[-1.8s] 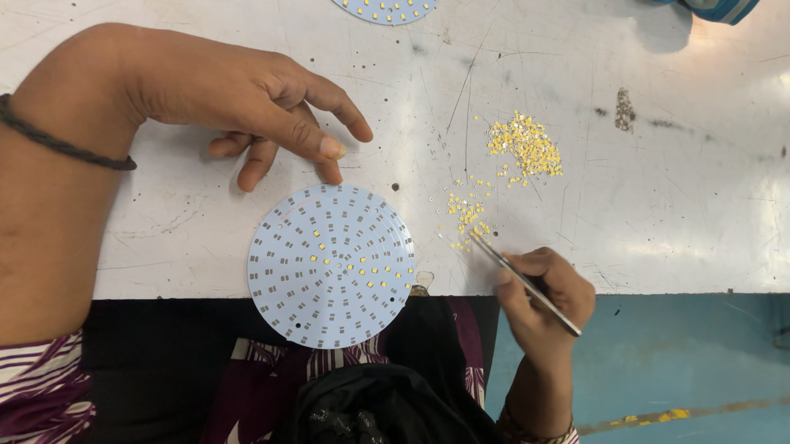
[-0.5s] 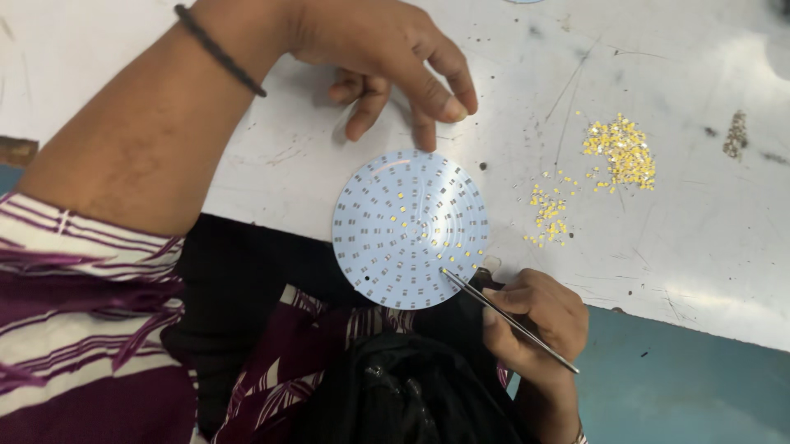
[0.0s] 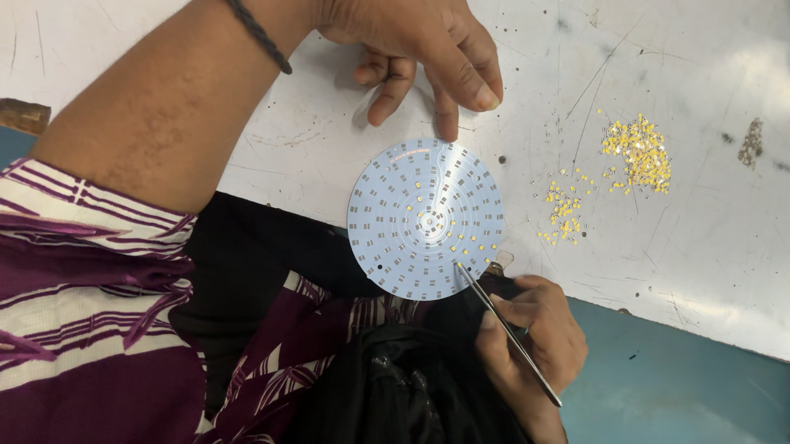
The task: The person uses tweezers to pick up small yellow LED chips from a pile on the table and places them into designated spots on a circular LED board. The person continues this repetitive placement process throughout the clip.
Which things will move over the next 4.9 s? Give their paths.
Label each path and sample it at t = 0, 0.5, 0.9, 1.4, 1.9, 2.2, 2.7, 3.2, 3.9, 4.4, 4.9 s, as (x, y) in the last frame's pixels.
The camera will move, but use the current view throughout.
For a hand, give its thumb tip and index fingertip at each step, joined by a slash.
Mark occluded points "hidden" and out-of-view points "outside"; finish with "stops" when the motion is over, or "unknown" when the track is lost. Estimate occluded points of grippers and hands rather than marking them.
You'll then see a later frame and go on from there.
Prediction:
metal tweezers: (509, 334) (506, 331) (524, 327) (501, 327) (543, 320) (531, 302) (595, 301) (592, 301) (569, 318) (528, 313) (596, 305)
yellow LED chip: hidden hidden hidden hidden hidden hidden hidden (541, 240) (500, 262) (466, 262) (465, 264)
left hand: (476, 115)/(471, 83) (476, 117)/(468, 81) (474, 115)/(468, 78) (475, 116)/(470, 83) (477, 110)/(471, 83) (476, 113)/(470, 85) (458, 116)/(468, 101) (467, 125)/(470, 97) (465, 111)/(473, 87) (459, 111)/(465, 83) (459, 121)/(474, 95)
right hand: (489, 306)/(498, 307) (481, 303)/(495, 305) (492, 299)/(508, 298) (481, 302)/(496, 303) (516, 293)/(531, 288) (500, 288)/(518, 276) (574, 282)/(584, 279) (569, 278)/(581, 275) (540, 299)/(551, 293) (498, 296)/(515, 289) (574, 283)/(584, 285)

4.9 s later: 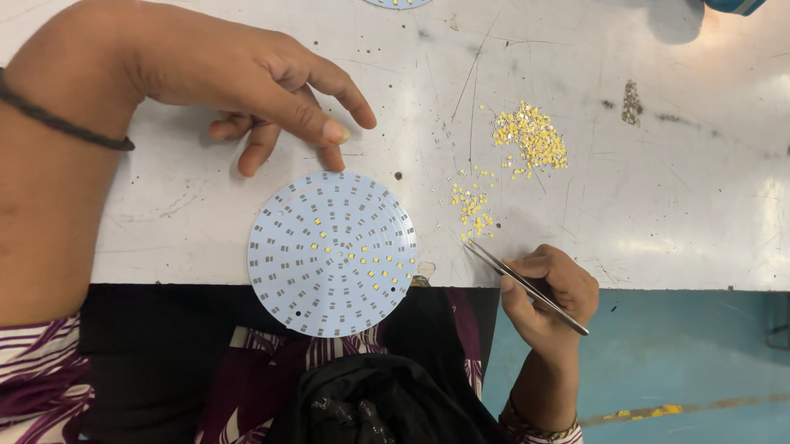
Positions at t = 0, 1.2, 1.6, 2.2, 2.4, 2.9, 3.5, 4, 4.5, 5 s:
metal tweezers: (527, 287) (472, 321) (481, 316) (520, 286) (520, 286) (524, 284) (483, 285) (516, 217) (412, 254) (382, 255)
yellow LED chip: (464, 238) (401, 286) (404, 282) (408, 277) (408, 277) (408, 277) hidden hidden hidden hidden
yellow LED chip: hidden hidden hidden hidden hidden (463, 236) (414, 238) (380, 221) (341, 203) (312, 204)
left hand: (335, 147)/(358, 112) (329, 142)/(343, 107) (327, 141)/(353, 109) (330, 149)/(357, 114) (330, 149)/(357, 114) (328, 147)/(358, 115) (339, 142)/(364, 121) (359, 132)/(371, 116) (345, 121)/(363, 107) (353, 131)/(367, 111)
right hand: (503, 271)/(513, 270) (440, 311)/(455, 306) (452, 306)/(466, 300) (494, 271)/(505, 266) (495, 272)/(507, 269) (496, 269)/(509, 268) (459, 270)/(468, 266) (536, 226)/(519, 234) (386, 240)/(397, 236) (353, 244)/(365, 235)

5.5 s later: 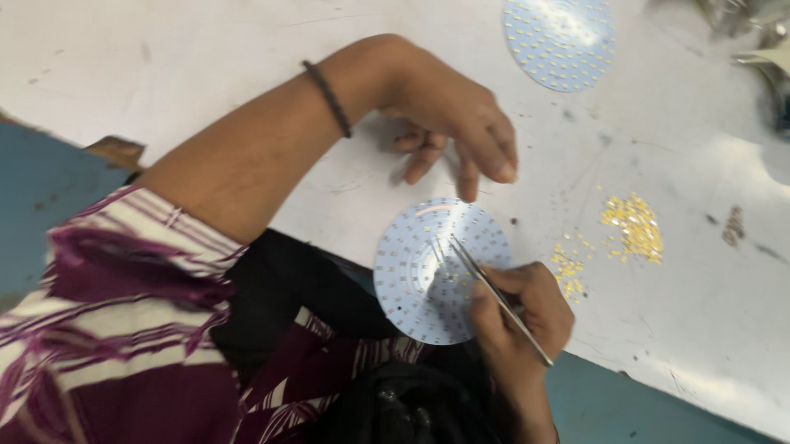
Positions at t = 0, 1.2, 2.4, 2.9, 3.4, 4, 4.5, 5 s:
metal tweezers: (501, 301) (588, 328) (526, 384) (610, 381) (599, 383) (528, 401) (595, 380) (594, 368)
yellow LED chip: hidden (554, 260) (478, 318) (478, 325) stops
yellow LED chip: hidden hidden hidden (567, 308) (553, 315) (480, 332) (479, 336) (477, 339)
left hand: (499, 183)/(497, 166) (494, 192)/(501, 175) (503, 180)/(491, 150) (491, 188)/(496, 166) (483, 189)/(499, 169) (491, 189)/(489, 154) (482, 186)/(496, 168) (484, 191)/(495, 171)
right hand: (479, 282)/(489, 277) (576, 306)/(581, 303) (503, 358)/(517, 360) (594, 355)/(603, 359) (580, 354)/(589, 360) (503, 371)/(520, 376) (577, 350)/(585, 356) (578, 346)/(592, 348)

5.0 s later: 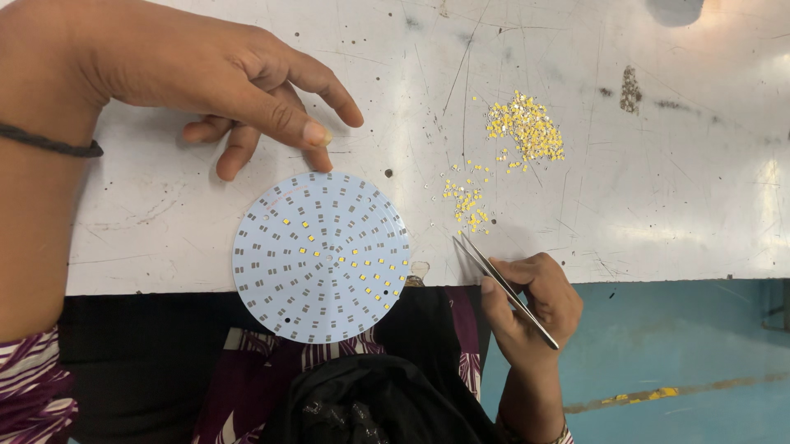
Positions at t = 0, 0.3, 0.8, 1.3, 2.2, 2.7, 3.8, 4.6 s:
metal tweezers: (507, 291) (511, 291) (492, 292) (463, 266) (447, 256) (440, 230) (531, 235) (511, 285)
partly filled round LED board: (321, 258) (321, 258) (321, 258) (296, 265) (305, 253) stops
left hand: (314, 145)/(342, 113) (312, 147)/(341, 114) (304, 135)/(324, 99) (319, 160)/(341, 122) (315, 160)/(337, 128) unknown
right hand: (488, 274)/(501, 272) (489, 274)/(504, 274) (464, 290)/(473, 273) (433, 265)/(440, 252) (426, 267)/(422, 250) (416, 240)/(419, 225) (513, 218)/(510, 214) (492, 266)/(501, 254)

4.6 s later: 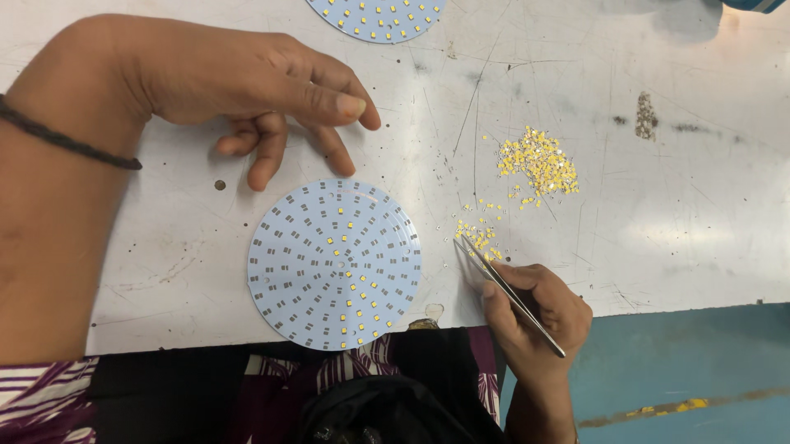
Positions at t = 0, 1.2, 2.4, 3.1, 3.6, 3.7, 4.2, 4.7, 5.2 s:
metal tweezers: (512, 296) (426, 296) (517, 274) (510, 274) (446, 293) (423, 284) (374, 308) (421, 304) (502, 270)
left hand: (350, 118)/(359, 118) (355, 164)/(363, 147) (359, 186)/(369, 161) (352, 190)/(366, 162) (338, 177)/(359, 157) (335, 186)/(353, 164) (339, 186)/(354, 166) (340, 188)/(361, 162) (354, 194)/(373, 161)
right hand: (492, 278)/(500, 266) (400, 300)/(405, 282) (493, 256)/(501, 250) (489, 258)/(497, 248) (419, 284)/(426, 270) (395, 279)/(401, 266) (350, 289)/(362, 280) (396, 288)/(406, 284) (481, 255)/(488, 245)

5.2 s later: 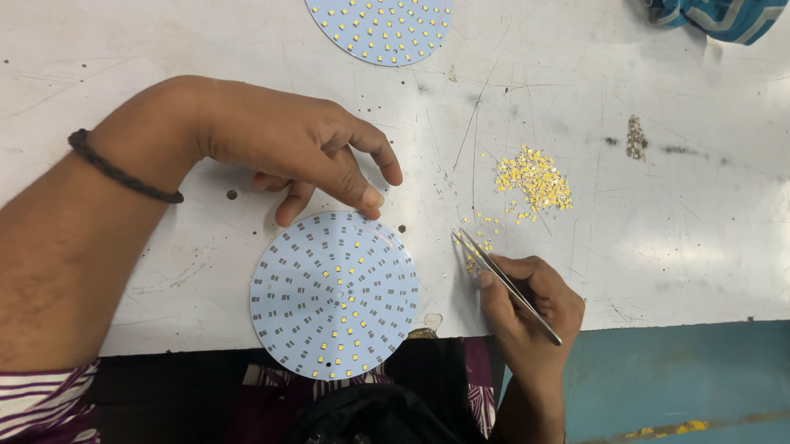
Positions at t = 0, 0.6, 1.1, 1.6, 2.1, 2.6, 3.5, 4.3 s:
metal tweezers: (509, 287) (510, 286) (415, 318) (400, 315) (533, 299) (516, 306) (507, 303) (424, 319)
left hand: (373, 215)/(386, 180) (367, 211)/(380, 175) (354, 207)/(371, 182) (356, 207)/(370, 186) (351, 211)/(376, 178) (359, 214)/(376, 183) (364, 217)/(380, 179) (356, 202)/(373, 180)
right hand: (488, 272)/(495, 262) (487, 269)/(494, 261) (385, 320)/(393, 298) (364, 316)/(374, 294) (514, 277)/(519, 273) (488, 291)/(498, 280) (480, 290)/(489, 280) (401, 336)/(387, 312)

